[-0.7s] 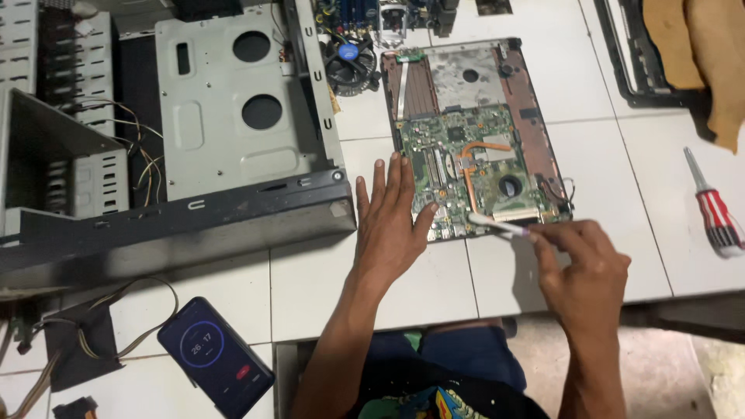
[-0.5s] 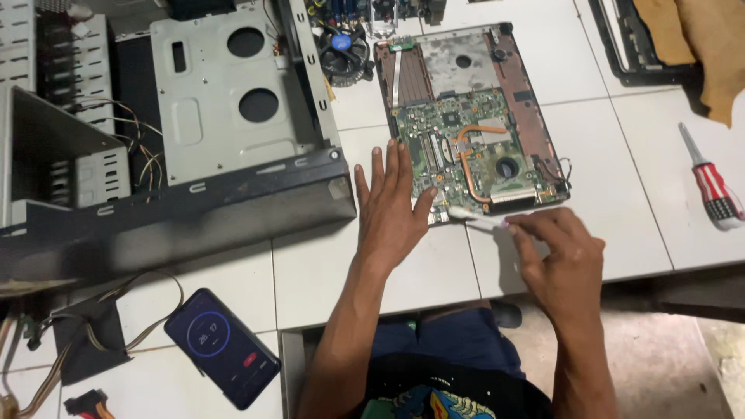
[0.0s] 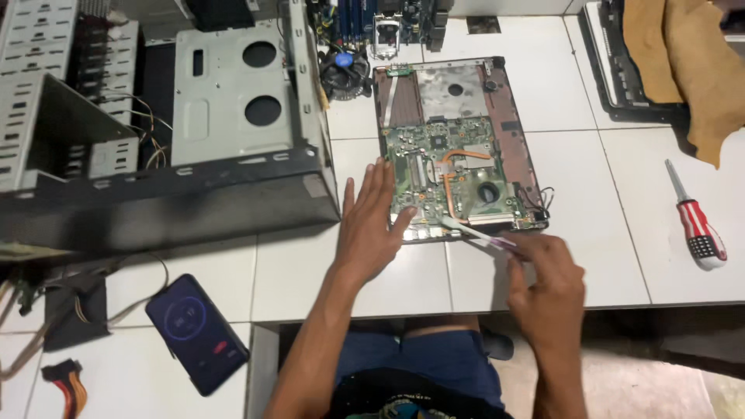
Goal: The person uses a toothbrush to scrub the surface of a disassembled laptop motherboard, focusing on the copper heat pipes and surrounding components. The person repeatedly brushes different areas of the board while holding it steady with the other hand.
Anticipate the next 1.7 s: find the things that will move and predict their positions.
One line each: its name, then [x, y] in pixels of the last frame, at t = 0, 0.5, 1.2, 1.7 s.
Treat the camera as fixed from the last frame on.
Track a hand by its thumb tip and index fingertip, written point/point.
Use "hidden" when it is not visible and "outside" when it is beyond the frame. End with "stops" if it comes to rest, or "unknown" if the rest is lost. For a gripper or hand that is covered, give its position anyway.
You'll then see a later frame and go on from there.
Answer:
white and purple toothbrush: [484, 237] [569, 242] [519, 242] [531, 242]
left hand: [412, 206]/[391, 162] [417, 210]/[399, 167] [410, 211]/[389, 168] [417, 224]/[389, 172]
right hand: [515, 260]/[504, 238] [601, 263]/[589, 244] [550, 266]/[536, 247] [558, 273]/[547, 251]

